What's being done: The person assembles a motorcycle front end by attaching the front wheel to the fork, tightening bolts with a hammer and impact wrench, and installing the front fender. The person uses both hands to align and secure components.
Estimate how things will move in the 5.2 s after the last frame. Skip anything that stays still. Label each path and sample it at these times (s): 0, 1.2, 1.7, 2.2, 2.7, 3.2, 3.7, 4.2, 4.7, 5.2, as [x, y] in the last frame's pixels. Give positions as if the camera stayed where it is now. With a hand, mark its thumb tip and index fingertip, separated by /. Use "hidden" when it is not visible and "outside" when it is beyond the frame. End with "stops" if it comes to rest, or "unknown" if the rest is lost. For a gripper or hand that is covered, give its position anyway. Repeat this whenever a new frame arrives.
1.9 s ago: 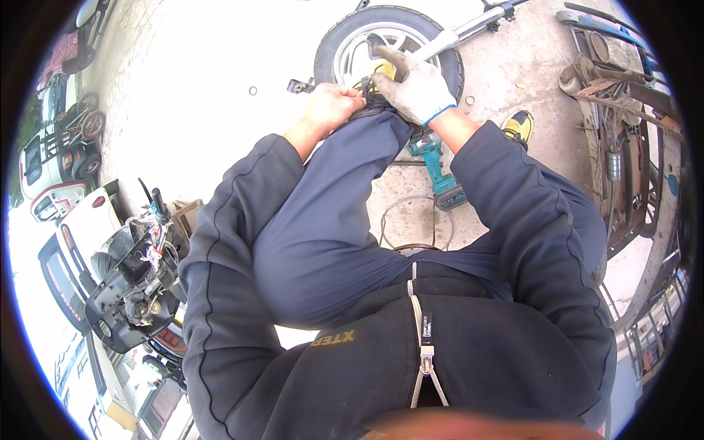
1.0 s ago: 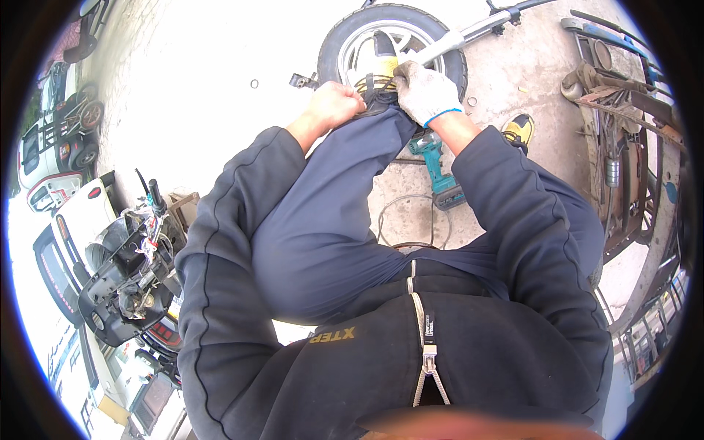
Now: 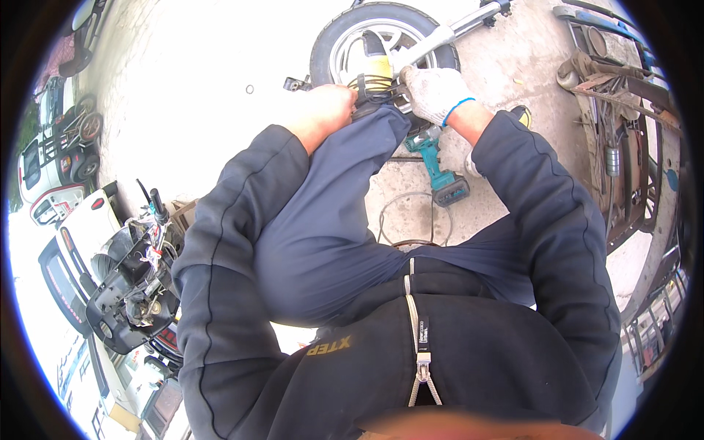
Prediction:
left hand: [351, 109]/[345, 108] [359, 104]/[351, 104] [410, 106]/[410, 47] [482, 134]/[472, 120] [371, 126]/[376, 116] [406, 142]/[406, 133] [394, 169]/[396, 163] [388, 164]/[393, 155] [412, 180]/[423, 162] [418, 187]/[422, 159]
right hand: [409, 89]/[407, 79] [404, 88]/[409, 79] [509, 12]/[472, 19] [548, 34]/[511, 40] [377, 164]/[379, 120] [399, 127]/[398, 124] [382, 156]/[387, 168] [385, 172]/[394, 169] [413, 167]/[414, 162] [419, 144]/[422, 145]

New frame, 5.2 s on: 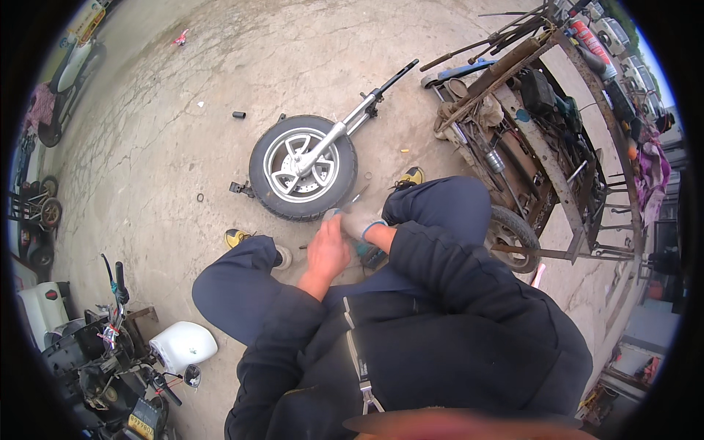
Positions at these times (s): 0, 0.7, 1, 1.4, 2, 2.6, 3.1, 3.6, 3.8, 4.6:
motorcycle front fork with wheel: [315, 155] [315, 155] [315, 155] [315, 155] [315, 155] [315, 155] [315, 155] [322, 144] [328, 135] [334, 123]
left hand: [342, 241]/[338, 217] [314, 233]/[315, 223] [325, 228]/[331, 229] [322, 226]/[324, 219] [326, 220]/[328, 221] [336, 221]/[330, 221] [340, 229]/[310, 217] [324, 173]/[298, 161] [356, 132]/[333, 113] [340, 117]/[333, 127]
right hand: [336, 216]/[340, 220] [324, 247]/[332, 242] [329, 246]/[333, 243] [320, 260]/[331, 253] [325, 262]/[335, 254] [323, 272]/[338, 263] [347, 245]/[350, 236] [347, 177]/[347, 172] [364, 144]/[364, 135] [383, 117]/[385, 103]

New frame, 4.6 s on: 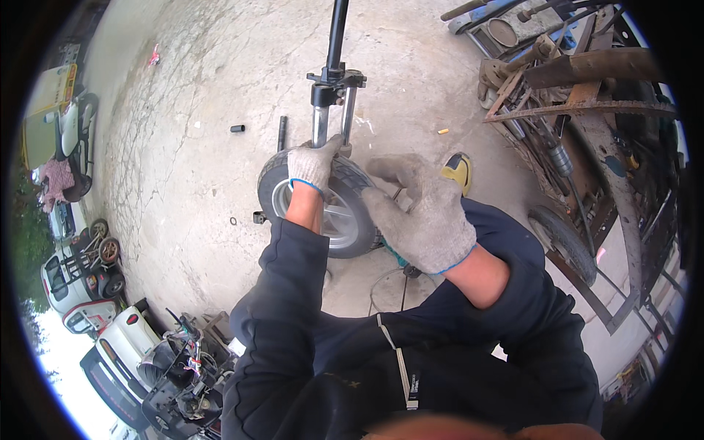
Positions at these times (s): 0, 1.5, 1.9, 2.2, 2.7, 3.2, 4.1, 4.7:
motorcycle front fork with wheel: [324, 170] [272, 293] [258, 281] [255, 276] [248, 286] [263, 291] [261, 297] [268, 296]
teal cordless impact wrench: [403, 263] [403, 263] [403, 263] [382, 238] [399, 229] [384, 224] stops
left hand: [339, 136]/[335, 148] [228, 329]/[199, 295] [202, 324]/[197, 301] [186, 330]/[185, 313] [195, 328]/[201, 313] [209, 315]/[210, 283] [211, 314]/[203, 286] [216, 313]/[208, 285]
right hand: [377, 193]/[379, 162] [268, 233]/[261, 198] [402, 218]/[415, 204] [394, 233]/[405, 223] [408, 188]/[415, 192] [408, 190]/[416, 192] [376, 218]/[385, 205] [389, 196]/[400, 181]

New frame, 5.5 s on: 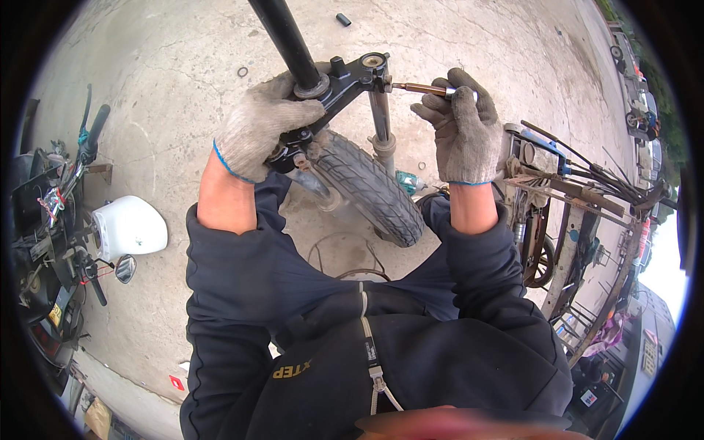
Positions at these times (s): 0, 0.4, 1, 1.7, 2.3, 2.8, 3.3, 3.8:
motorcycle front fork with wheel: [343, 156] [344, 155] [344, 158] [360, 171] [354, 171] [354, 172] [368, 182] [338, 172]
long hex bit with chrome socket: [429, 90] [431, 100] [438, 101] [414, 93] [401, 92] stops
left hand: [317, 103]/[326, 72] [315, 104]/[324, 73] [326, 110]/[333, 82] [289, 104]/[288, 74] [282, 104]/[286, 83] [282, 116]/[275, 81] [299, 111]/[293, 73] [267, 89]/[270, 62]
right hand: [463, 92]/[452, 74] [450, 106]/[446, 86] [445, 97]/[438, 89] [429, 96]/[418, 74] [491, 134]/[475, 123] [403, 224]/[402, 227] [546, 221]/[543, 218] [513, 327]/[510, 325]

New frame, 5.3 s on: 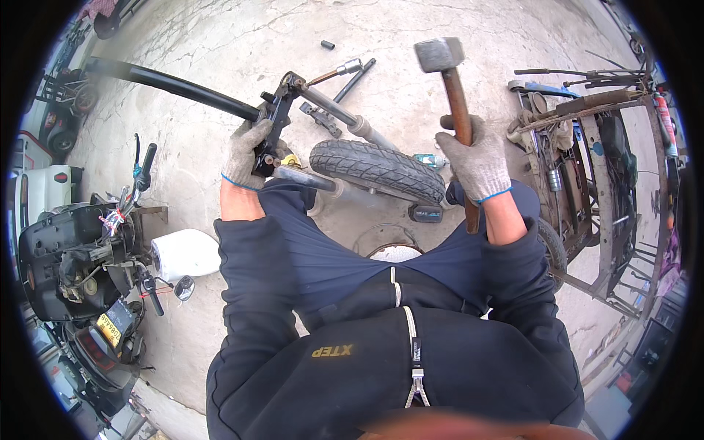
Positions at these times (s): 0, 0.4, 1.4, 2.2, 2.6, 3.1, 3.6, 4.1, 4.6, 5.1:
motorcycle front fork with wheel: [341, 157] [336, 156] [339, 154] [340, 153] [340, 151] [341, 153] [342, 149] [347, 151] [343, 160] [338, 171]
wooden-handled hammer: [456, 104] [463, 92] [470, 89] [435, 92] [479, 77] [423, 81] [410, 87] [429, 97] [453, 140] [404, 134]
left hand: [266, 120]/[273, 108] [268, 118]/[274, 106] [270, 116]/[277, 107] [271, 112]/[279, 108] [273, 113]/[280, 106] [272, 111]/[281, 106] [271, 111]/[282, 106] [261, 117]/[269, 110] [236, 137]/[250, 119] [223, 144]/[232, 131]
right hand: [443, 133]/[449, 124] [429, 112]/[431, 112] [442, 108]/[443, 107] [424, 121]/[428, 116] [444, 88]/[449, 86] [418, 107]/[422, 103] [422, 100]/[427, 100] [427, 122]/[433, 115] [444, 124]/[445, 131] [422, 187]/[430, 193]

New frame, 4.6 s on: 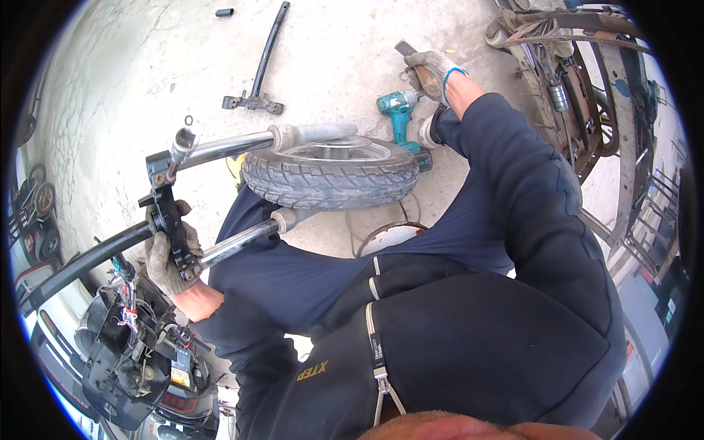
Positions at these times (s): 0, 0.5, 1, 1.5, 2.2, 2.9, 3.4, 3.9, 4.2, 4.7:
motorcycle front fork with wheel: [286, 176] [290, 178] [282, 175] [263, 196] [255, 191] [243, 207] [239, 214] stops
teal cordless impact wrench: [400, 124] [404, 124] [418, 115] [445, 58] [389, 67] [405, 63] [408, 60] [390, 58] [422, 81] [488, 65]
long hex bit with chrome socket: [179, 152] [179, 152] [179, 152] [179, 152] [193, 172] [212, 169] [209, 170] [206, 164] [220, 176] [214, 144]
wooden-handled hammer: [421, 70] [356, 75] stops
left hand: [161, 240]/[163, 196] [157, 243]/[158, 208] [158, 234]/[163, 199] [171, 229]/[174, 186] [178, 224]/[180, 187] [186, 227]/[177, 185] [184, 227]/[177, 184] [181, 218]/[178, 178] [187, 228]/[183, 184] [186, 228]/[180, 183]
right hand: [404, 55]/[407, 62] [400, 126]/[412, 127] [405, 116]/[411, 118] [424, 87]/[421, 77] [375, 127]/[355, 110] [421, 116]/[375, 98] [417, 111]/[373, 100] [381, 97]/[336, 99] [417, 132]/[379, 113] [446, 115]/[403, 88]

